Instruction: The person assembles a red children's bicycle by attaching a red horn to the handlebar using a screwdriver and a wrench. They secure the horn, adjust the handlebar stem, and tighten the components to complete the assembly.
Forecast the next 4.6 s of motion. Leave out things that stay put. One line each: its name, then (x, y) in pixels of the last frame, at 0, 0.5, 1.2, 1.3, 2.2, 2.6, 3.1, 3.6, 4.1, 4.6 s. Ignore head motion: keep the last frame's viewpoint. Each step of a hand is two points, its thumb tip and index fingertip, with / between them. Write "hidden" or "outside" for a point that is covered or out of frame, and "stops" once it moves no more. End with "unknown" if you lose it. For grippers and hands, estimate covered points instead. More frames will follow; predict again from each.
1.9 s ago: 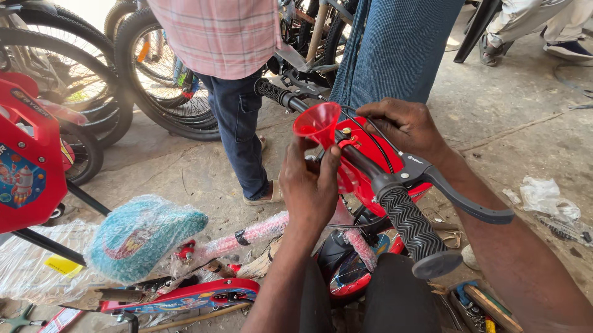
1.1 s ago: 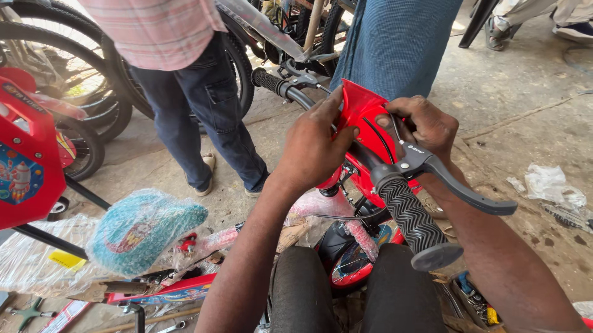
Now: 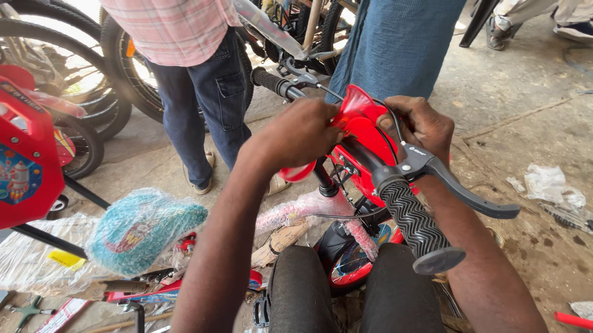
red bulb horn: (347, 116) (380, 104) (382, 101) (378, 102) (343, 124) (349, 122) (351, 130) (356, 119) stops
red children's bicycle: (292, 212) (291, 210) (291, 210) (291, 210) (271, 213) stops
left hand: (342, 134)/(335, 129) (355, 124)/(352, 122) (364, 133)/(362, 128) (359, 130)/(355, 124) (333, 151)/(346, 137) (336, 149)/(341, 146) (343, 154)/(349, 149) (344, 146)/(350, 141) (347, 147)/(353, 153) (347, 147)/(353, 151)
right hand: (380, 113)/(390, 101) (392, 108)/(404, 99) (382, 122)/(393, 108) (381, 132)/(389, 108) (368, 136)/(364, 99) (377, 137)/(376, 99) (357, 185)/(358, 169) (358, 150)/(358, 144) (360, 145)/(363, 144) (365, 142)/(361, 138)

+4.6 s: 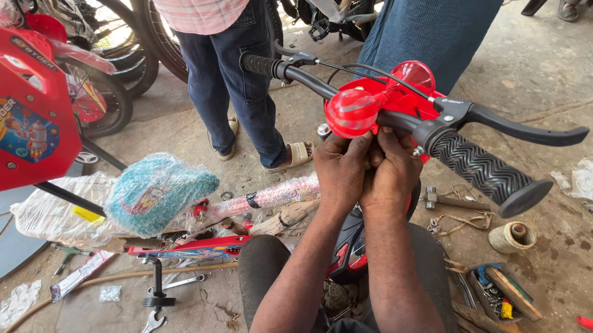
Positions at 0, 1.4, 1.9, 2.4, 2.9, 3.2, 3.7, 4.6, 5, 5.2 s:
red bulb horn: (378, 100) (374, 101) (373, 93) (377, 94) (367, 92) (364, 90) (365, 87) (366, 86) (368, 89) (367, 91)
left hand: (366, 130)/(373, 135) (368, 131)/(381, 130) (368, 128)/(381, 125) (367, 126)/(383, 124) (366, 127)/(379, 125) (341, 125)/(363, 115) (339, 126)/(363, 118) (345, 132)/(368, 121) (346, 135)/(369, 122) (347, 137)/(368, 122)
right hand: (387, 126)/(384, 122) (396, 289)/(386, 277) (404, 255)/(397, 242) (390, 165)/(395, 147) (368, 131)/(354, 117) (361, 136)/(346, 117) (357, 125)/(353, 110) (364, 122)/(362, 113) (359, 123)/(355, 111) (359, 124)/(358, 114)

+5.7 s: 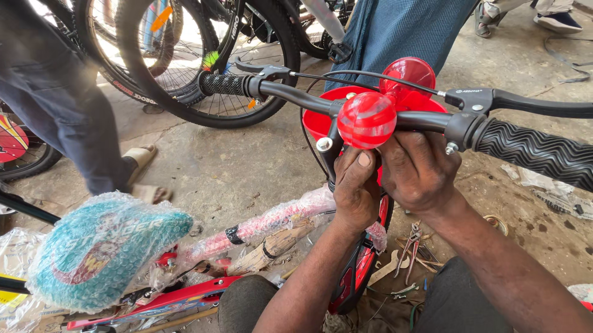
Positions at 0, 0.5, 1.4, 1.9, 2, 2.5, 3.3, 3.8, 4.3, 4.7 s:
red bulb horn: (385, 104) (384, 103) (380, 104) (375, 105) (374, 108) stops
left hand: (362, 157)/(383, 134) (362, 157)/(384, 146) (358, 154)/(378, 143) (352, 153)/(375, 136) (352, 155)/(374, 138) (354, 157)/(378, 143) (375, 147)/(389, 146) (373, 143)/(384, 134) (382, 152)/(387, 135) (384, 157)/(386, 137)
right hand: (378, 141)/(377, 127) (379, 152)/(382, 141) (376, 174)/(378, 158) (379, 159)/(380, 142) (378, 152)/(378, 129) (373, 145)/(385, 143) (389, 158)/(389, 137) (465, 153)/(460, 149) (440, 127)/(440, 140) (442, 157)/(439, 170)

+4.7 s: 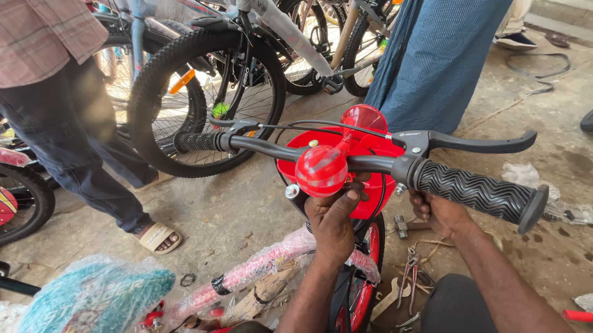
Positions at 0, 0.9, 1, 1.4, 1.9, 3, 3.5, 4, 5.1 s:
red bulb horn: (341, 151) (342, 159) (343, 160) (345, 160) (351, 164) (359, 168) (344, 168) (334, 170) (344, 165)
left hand: (352, 195)/(353, 175) (353, 201)/(356, 176) (354, 201)/(356, 176) (354, 199)/(357, 177) (342, 187)/(351, 175) (353, 189)/(359, 178) (340, 186)/(350, 173) (342, 184)/(353, 173) (353, 177)/(354, 179)
right hand: (418, 183)/(417, 195) (401, 220)/(399, 229) (401, 221)/(399, 230) (404, 223)/(403, 232) (381, 218)/(385, 209) (356, 190)/(354, 178) (358, 200)/(350, 182) (359, 199)/(354, 183) (382, 195)/(381, 192)

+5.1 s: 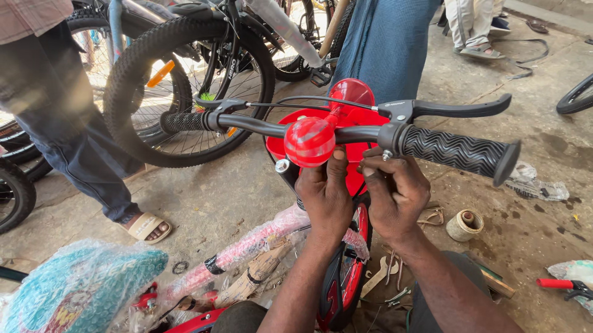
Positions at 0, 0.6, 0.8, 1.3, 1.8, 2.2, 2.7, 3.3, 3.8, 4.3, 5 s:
red bulb horn: (329, 122) (363, 120) (393, 191) (393, 191) (393, 191) (393, 191) (393, 191) (323, 162) (329, 158) (301, 155) (292, 155)
red children's bicycle: (258, 239) (258, 239) (258, 239) (301, 248) (386, 239) (333, 260) (316, 248) (272, 243) (309, 217) stops
red-handled screwdriver: hidden hidden hidden hidden hidden hidden hidden (452, 177) (439, 162) (420, 158) (406, 157)
left hand: (339, 151)/(341, 153) (353, 157)/(342, 150) (374, 177)/(364, 172) (484, 211)/(476, 200) (454, 279)/(437, 268) outside outside (311, 245)/(287, 221) (327, 190)/(298, 177) (310, 194)/(285, 182) (306, 197)/(282, 185)
right hand: (367, 167)/(366, 164) (421, 181)/(419, 180) (437, 209)/(436, 203) (425, 233)/(425, 228) (391, 279)/(387, 274) (337, 309)/(332, 305) outside (468, 183)/(460, 158) (453, 168)/(448, 148) (450, 161)/(452, 145) (437, 169)/(433, 147)

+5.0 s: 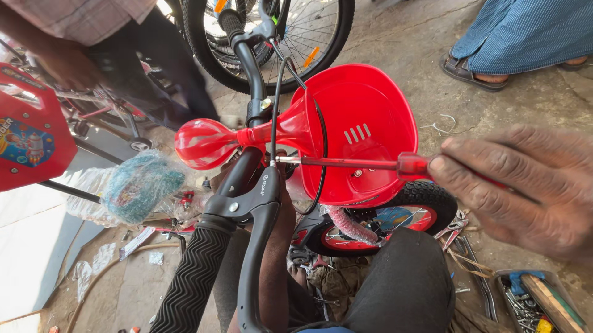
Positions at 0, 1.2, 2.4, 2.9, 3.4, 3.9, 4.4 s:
red bulb horn: (252, 137) (252, 138) (272, 138) (255, 142) (283, 128) (243, 153) (243, 153)
red children's bicycle: (227, 203) (227, 203) (227, 203) (238, 212) (249, 207) (193, 242) (214, 227)
red-handled screwdriver: (400, 166) (404, 166) (407, 146) (391, 146) (423, 152) (502, 160) (477, 225)
left hand: (271, 181)/(255, 162) (277, 176)/(268, 154) (289, 165)/(274, 154) (293, 174)/(258, 162) (280, 182)/(273, 166) outside/(234, 323) outside
right hand: (453, 192)/(436, 164) (427, 193)/(431, 148) (422, 165)/(442, 129) (408, 165)/(423, 131) (440, 187)/(440, 151) (537, 196)/(526, 160) (512, 262)/(492, 210)

